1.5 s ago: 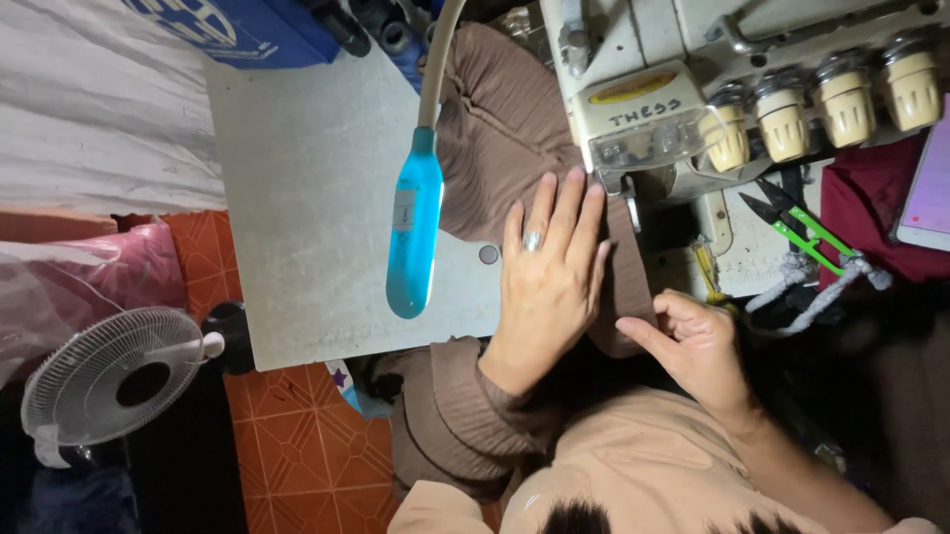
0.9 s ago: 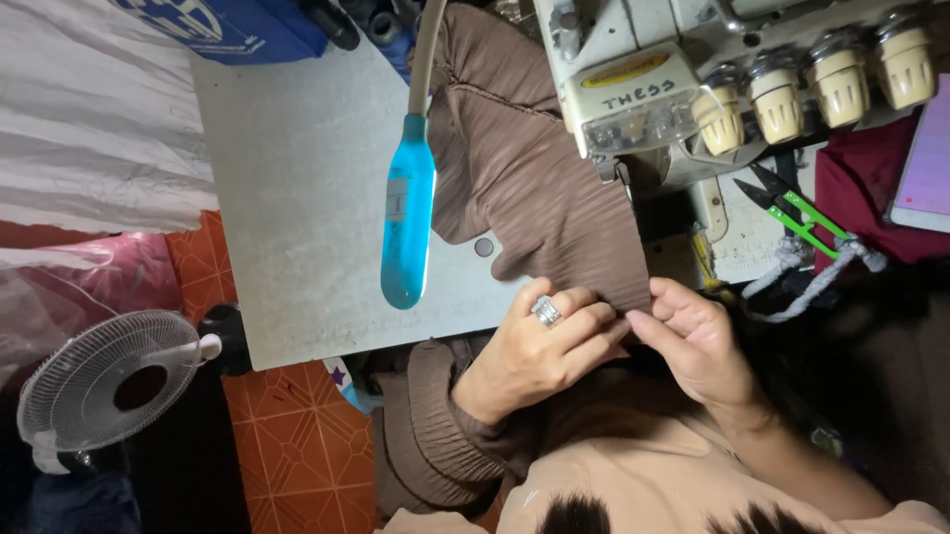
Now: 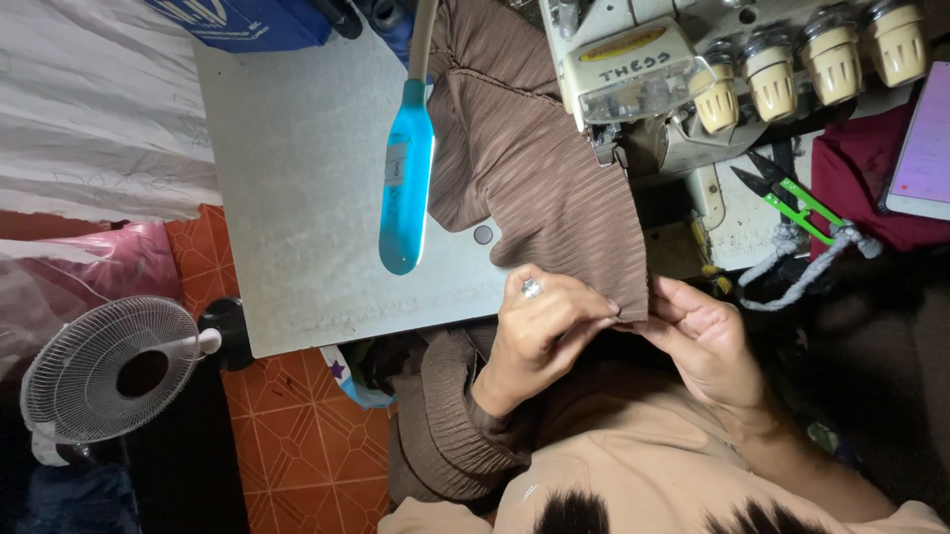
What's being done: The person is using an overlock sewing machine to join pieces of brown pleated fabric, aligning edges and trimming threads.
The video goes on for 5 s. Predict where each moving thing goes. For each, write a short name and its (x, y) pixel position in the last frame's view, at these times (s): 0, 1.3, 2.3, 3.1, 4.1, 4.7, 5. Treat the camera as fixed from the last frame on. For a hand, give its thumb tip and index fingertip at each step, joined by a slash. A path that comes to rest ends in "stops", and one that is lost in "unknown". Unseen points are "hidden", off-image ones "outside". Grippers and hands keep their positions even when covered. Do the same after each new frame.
brown pleated fabric piece: (542, 178) (498, 108) (508, 200) (513, 249) (490, 263) (479, 225) (475, 226)
green thread snips: (790, 196) (790, 196) (767, 218) (462, 289) (810, 203) stops
left hand: (610, 315)/(611, 315) (587, 209)/(550, 162) (471, 193)/(439, 152) (416, 307)/(422, 309) (512, 368)/(504, 379) (575, 207)/(582, 160) (595, 209)/(588, 157)
right hand: (636, 324)/(632, 274) (607, 233)/(597, 200) (790, 231)/(789, 215) (480, 302)/(464, 278) (637, 256)/(626, 239) (535, 306)/(566, 327) (569, 272)/(557, 265)

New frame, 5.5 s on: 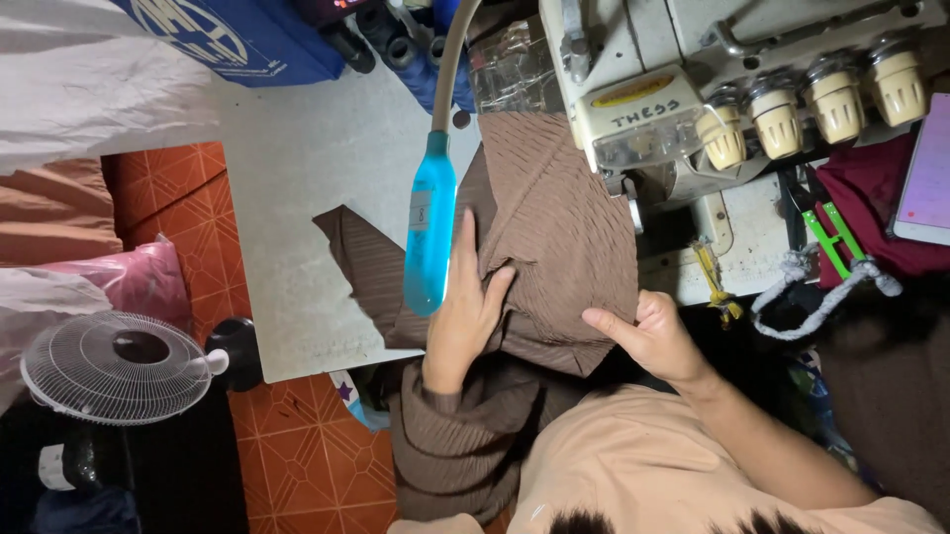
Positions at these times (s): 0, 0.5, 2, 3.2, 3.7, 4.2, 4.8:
brown pleated fabric piece: (527, 245) (539, 240) (537, 229) (547, 214) (544, 214) (542, 213) (531, 238)
left hand: (508, 270)/(469, 216) (411, 332)/(412, 318) (491, 290)/(482, 254) (529, 315)/(514, 311) (500, 265)/(481, 225) (491, 240)/(478, 222) (465, 281)/(426, 267)
right hand: (577, 312)/(594, 329) (592, 312)/(589, 309) (584, 314)/(587, 317) (588, 308)/(589, 319) (592, 296)/(589, 302) (601, 272)/(609, 268) (609, 256)/(606, 270)

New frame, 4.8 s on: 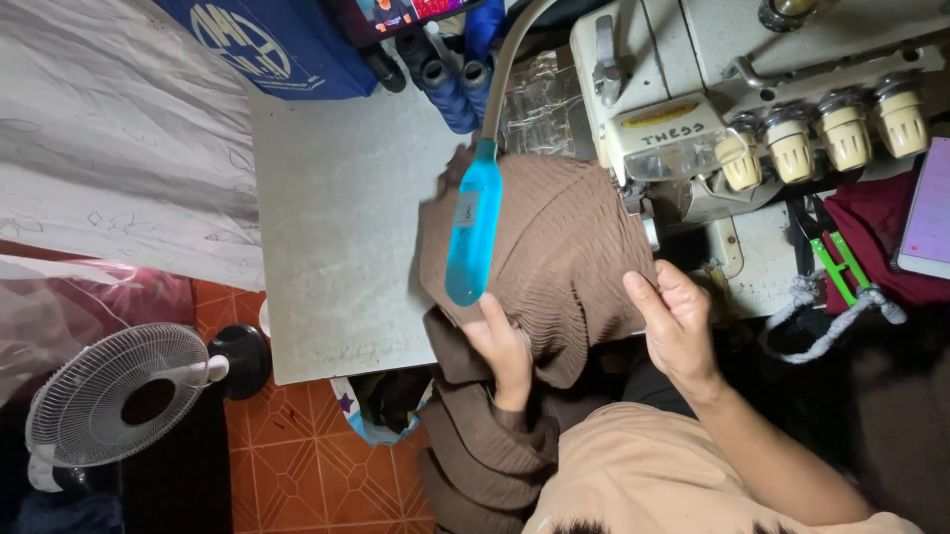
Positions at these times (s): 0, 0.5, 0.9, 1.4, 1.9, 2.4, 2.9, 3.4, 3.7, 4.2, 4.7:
brown pleated fabric piece: (549, 252) (522, 251) (517, 260) (528, 257) (538, 272) (559, 245) (562, 246) (561, 247) (562, 248) (567, 245) (558, 248)
left hand: (481, 291)/(444, 276) (422, 292)/(407, 293) (383, 329)/(382, 335) (424, 375)/(404, 382) (478, 418)/(446, 420) (553, 337)/(534, 337) (568, 357)/(568, 336) (565, 332)/(569, 313) (560, 314)/(562, 302) (553, 292)/(532, 249) (522, 241)/(480, 204)
right hand: (626, 270)/(622, 284) (600, 305)/(600, 306) (605, 302)/(605, 294) (611, 311)/(604, 290) (608, 312)/(599, 296) (599, 315)/(597, 317) (597, 317)/(597, 329) (598, 318)/(602, 336) (603, 313)/(604, 324) (606, 308)/(607, 318) (609, 275)/(613, 301)

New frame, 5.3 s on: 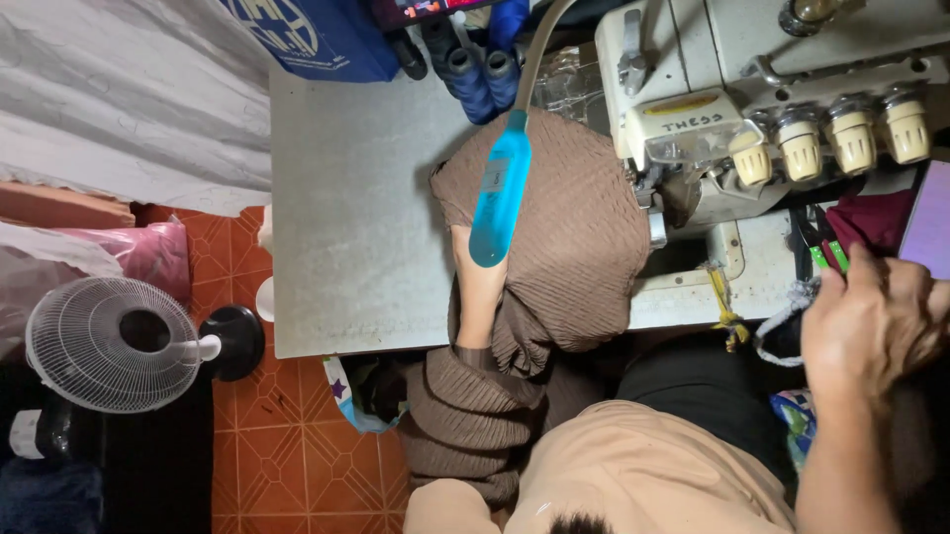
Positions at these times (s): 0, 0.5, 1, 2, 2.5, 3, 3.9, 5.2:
brown pleated fabric piece: (557, 230) (550, 228) (533, 239) (426, 293) hidden hidden hidden hidden
brown pleated fabric piece: hidden hidden hidden hidden hidden hidden (584, 206) (554, 182)
green thread snips: (825, 252) (841, 265) (670, 242) (816, 267) (797, 253) stops
left hand: (498, 226)/(472, 242) (478, 208)/(440, 182) (469, 224)/(435, 205) outside (459, 444)/(483, 432) (487, 348)/(491, 350) (552, 145)/(561, 121) (630, 225)/(627, 216)
right hand: (821, 270)/(849, 247) (872, 293)/(861, 281) (676, 257)/(690, 237) (800, 272)/(822, 253) (769, 268)/(793, 248) (571, 385)/(562, 377) (621, 272)/(631, 251) (640, 291)/(659, 280)

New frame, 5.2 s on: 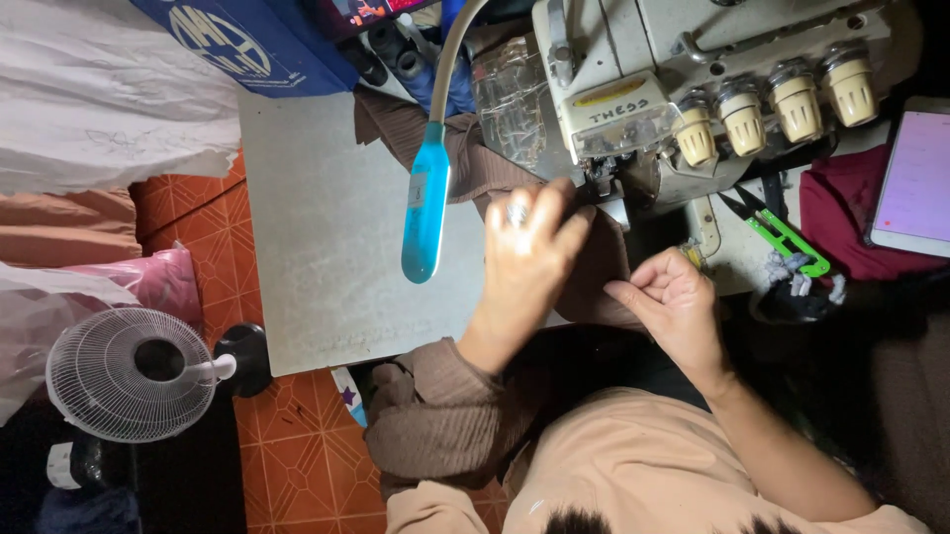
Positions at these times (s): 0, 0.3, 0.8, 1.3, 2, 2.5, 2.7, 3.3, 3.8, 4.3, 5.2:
brown pleated fabric piece: (512, 185) (506, 184) (532, 197) (539, 206) (538, 203) (509, 162) (497, 133) (503, 139) (485, 195) (492, 222) (509, 275)
left hand: (589, 225)/(585, 216) (595, 210)/(583, 167) (615, 318)/(617, 309) (601, 315)/(607, 312) (614, 337)/(617, 332) (595, 246)/(584, 227) (589, 222)/(570, 196) (452, 177)/(448, 170) (372, 272)/(365, 281) (549, 359)/(547, 358) (494, 368)/(511, 361)
right hand: (614, 286)/(633, 273) (619, 266)/(617, 260) (622, 293)/(615, 264) (627, 319)/(624, 273) (633, 318)/(625, 288) (617, 274)/(608, 244) (618, 240)/(599, 220) (638, 291)/(609, 265) (577, 331)/(551, 320) (535, 276)/(490, 312) (620, 319)/(586, 335)

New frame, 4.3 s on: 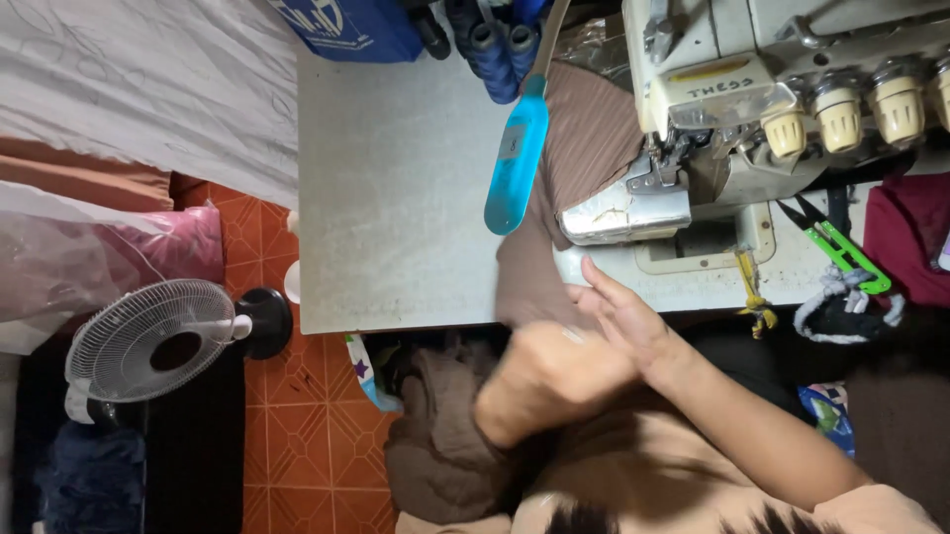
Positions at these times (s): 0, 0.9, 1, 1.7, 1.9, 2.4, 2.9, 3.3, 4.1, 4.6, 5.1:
brown pleated fabric piece: (557, 200) (564, 256) (550, 270) (540, 230) (575, 245) (566, 297) (526, 266) (599, 171) (597, 158) (603, 156) (576, 156)
left hand: (598, 342)/(596, 342) (546, 343)/(564, 338) (559, 375)/(572, 369) (516, 298)/(518, 314) (564, 369)/(565, 367) (498, 442)/(517, 402) (461, 242)/(450, 231) (532, 127)/(530, 116) (652, 192)/(640, 201) (660, 193)/(649, 199) (658, 205)/(658, 155)
right hand: (588, 261)/(535, 293) (670, 314)/(630, 327) (659, 333)/(644, 305) (618, 300)/(596, 260) (603, 288)/(565, 307) (577, 358)/(552, 342) (595, 367)/(601, 381) (637, 244)/(631, 243) (658, 287)/(674, 289) (666, 283)/(683, 289) (676, 261)/(668, 266)

